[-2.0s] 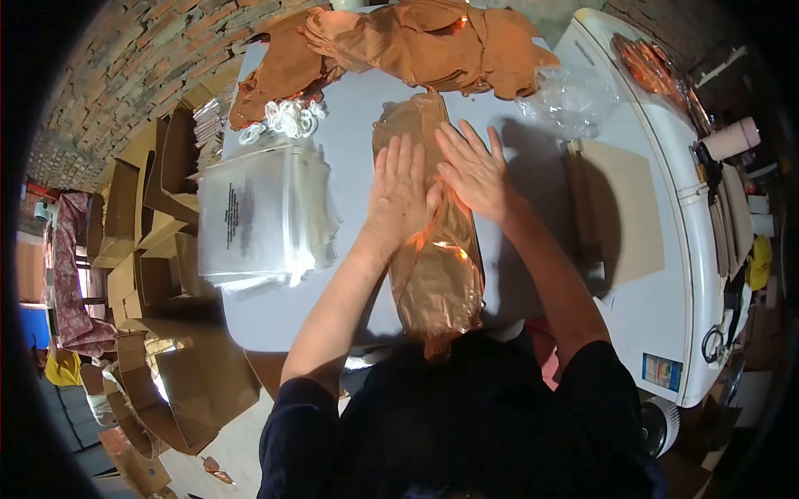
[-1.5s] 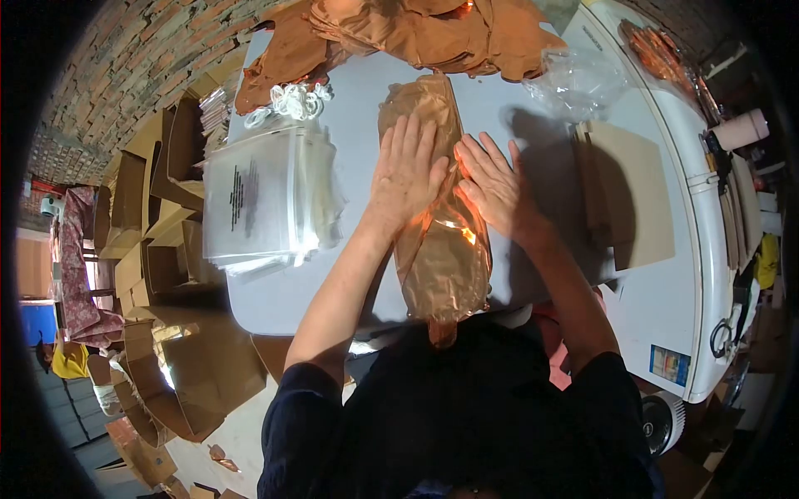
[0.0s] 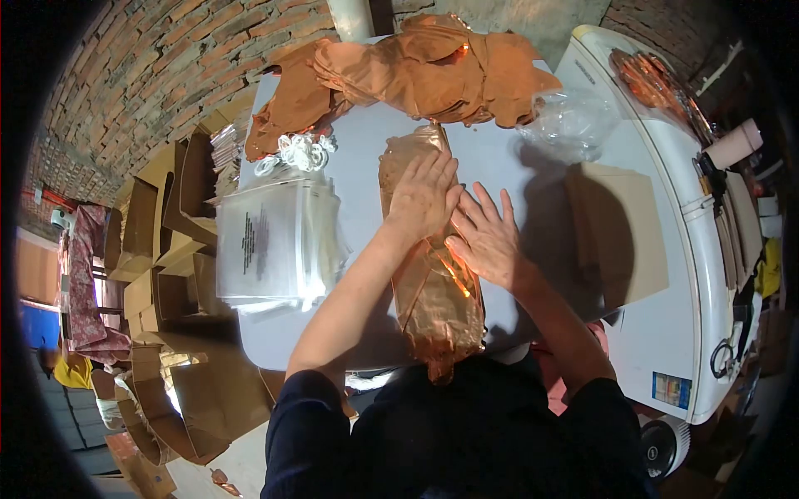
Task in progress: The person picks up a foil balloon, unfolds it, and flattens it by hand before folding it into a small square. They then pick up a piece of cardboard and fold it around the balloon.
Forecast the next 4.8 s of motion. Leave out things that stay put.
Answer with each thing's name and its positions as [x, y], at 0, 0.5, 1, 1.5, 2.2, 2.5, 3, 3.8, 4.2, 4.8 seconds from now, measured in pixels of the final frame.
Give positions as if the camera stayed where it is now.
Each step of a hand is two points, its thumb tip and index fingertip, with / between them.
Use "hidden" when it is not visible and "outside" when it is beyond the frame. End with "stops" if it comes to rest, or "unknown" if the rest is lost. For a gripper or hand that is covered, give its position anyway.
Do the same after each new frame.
right hand: [450, 241]/[451, 208] [451, 243]/[450, 205] [465, 353]/[459, 314] [427, 310]/[399, 277] [448, 397]/[417, 372] [485, 327]/[491, 286] [482, 295]/[479, 304] [479, 326]/[491, 326] [481, 322]/[487, 324] [473, 281]/[457, 250]

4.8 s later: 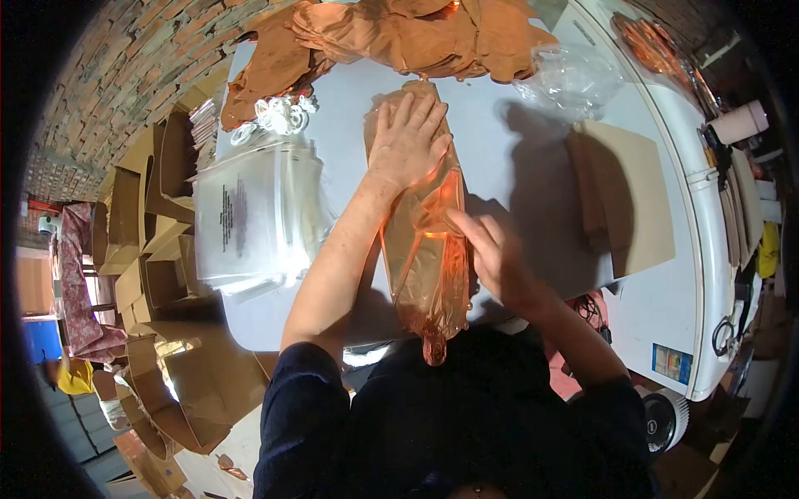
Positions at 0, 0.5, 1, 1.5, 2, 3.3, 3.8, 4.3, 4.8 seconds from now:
copper foil balloon: [422, 215] [425, 211] [425, 213] [424, 211] [425, 258] [422, 187] [414, 173] stops
left hand: [446, 137]/[441, 104] [447, 138]/[442, 104] [447, 138]/[442, 103] [447, 140]/[441, 106] [439, 188]/[442, 145] [387, 243]/[391, 213] [380, 236]/[357, 189] [375, 232]/[366, 195] [373, 237]/[363, 200]
right hand: [472, 245]/[454, 212] [459, 208]/[444, 186] [453, 234]/[437, 214] [448, 233]/[430, 215] [452, 285]/[436, 269] [451, 217]/[441, 205] [429, 197]/[428, 199] [425, 187]/[430, 197] [426, 182]/[424, 186]

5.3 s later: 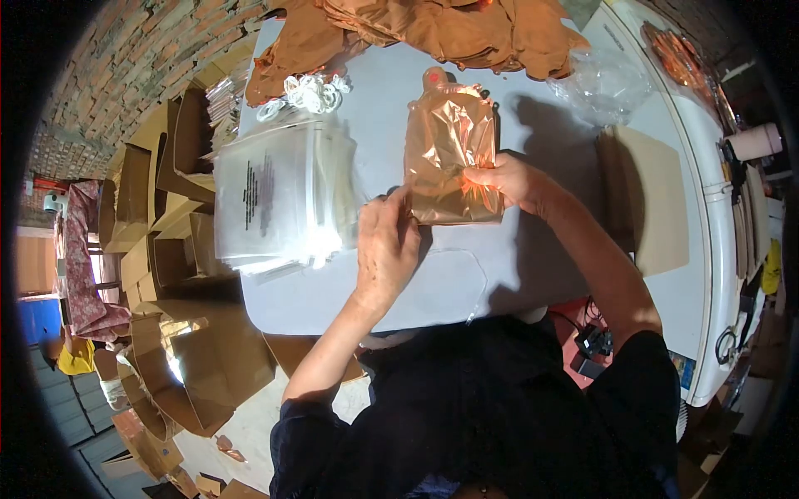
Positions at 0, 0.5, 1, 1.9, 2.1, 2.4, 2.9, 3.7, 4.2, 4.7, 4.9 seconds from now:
left hand: [410, 222]/[405, 187] [477, 233]/[465, 170] [478, 233]/[458, 168] [482, 233]/[470, 176] unknown
right hand: [463, 170]/[459, 174] [461, 171]/[451, 174] [481, 183]/[479, 174] [494, 209]/[505, 219] [494, 207]/[506, 217] [492, 164]/[507, 172] [491, 157]/[501, 164] [501, 144]/[508, 145] [486, 280]/[489, 279] [567, 339]/[565, 327] [513, 270]/[508, 243]

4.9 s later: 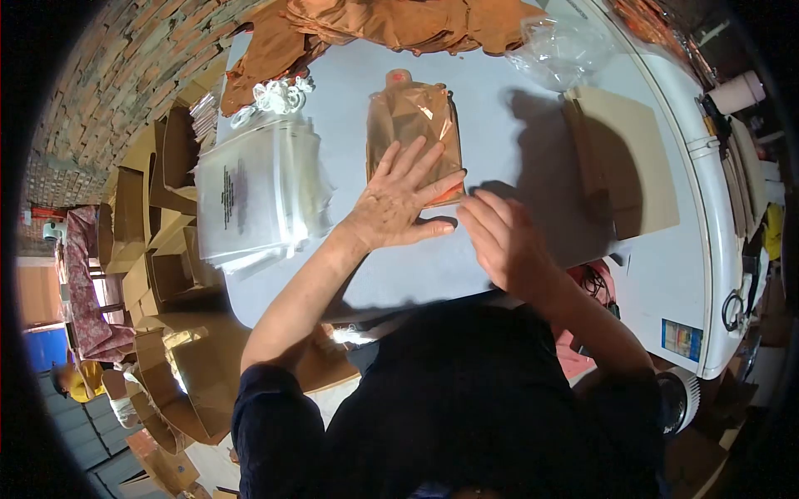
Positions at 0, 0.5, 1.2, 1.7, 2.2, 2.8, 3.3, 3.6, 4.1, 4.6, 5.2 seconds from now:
copper foil balloon: [415, 145] [414, 143] [409, 143] [407, 144] [413, 144] [254, 244] [407, 105] [422, 252] [433, 257] stops
right hand: [478, 240]/[468, 212] [463, 226]/[451, 201] [439, 150]/[434, 112] [388, 136]/[371, 119] [417, 108]/[425, 80] [249, 201]/[289, 164] [466, 113]/[462, 105] [469, 247]/[461, 246] [479, 277]/[468, 266] stops

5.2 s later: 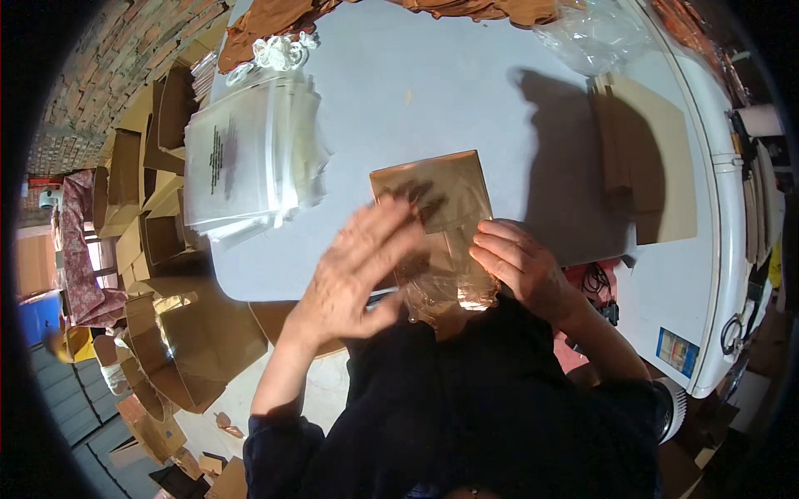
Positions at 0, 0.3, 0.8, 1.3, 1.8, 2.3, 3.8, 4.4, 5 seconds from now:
copper foil balloon: [437, 235] [441, 233] [440, 230] [444, 228] [446, 233] [436, 241] [434, 222] [428, 214] [427, 212]
left hand: [396, 284]/[415, 224] [440, 223]/[424, 156] [441, 221]/[429, 164] [442, 220]/[433, 163] [443, 224]/[432, 164] [383, 299]/[402, 264] [400, 289]/[407, 267] [398, 259]/[390, 256] [401, 259]/[383, 241]
right hand: [490, 265]/[477, 250] [491, 264]/[480, 251] [430, 248]/[436, 181] [471, 235]/[483, 171] [495, 272]/[481, 248] [489, 272]/[477, 258] [491, 270]/[490, 258] [484, 244]/[494, 246] [480, 239]/[489, 237]

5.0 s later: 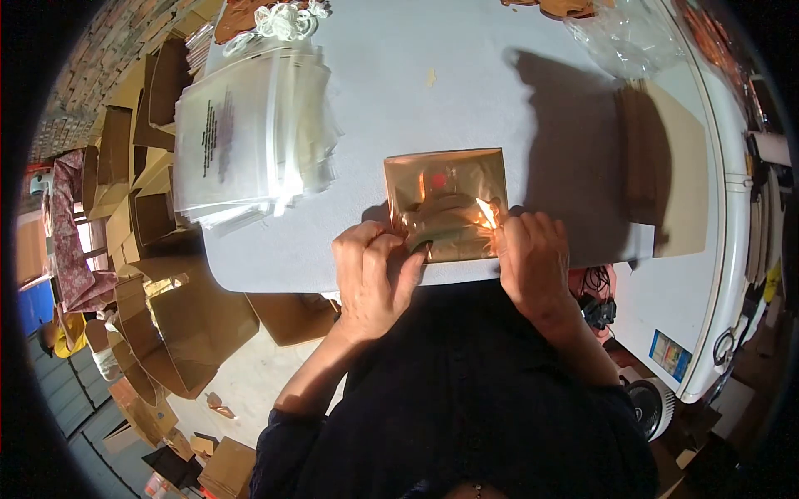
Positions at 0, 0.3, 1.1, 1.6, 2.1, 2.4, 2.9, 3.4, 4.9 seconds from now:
left hand: [417, 256]/[399, 237] [463, 289]/[467, 243] [486, 291]/[476, 204] unknown
right hand: [499, 237]/[508, 236] [499, 240]/[509, 237] [494, 235]/[508, 236] [504, 246]/[515, 239] [506, 236]/[512, 228] [503, 235]/[508, 224] [503, 232]/[508, 219] [470, 284]/[491, 227] [459, 289]/[481, 225]

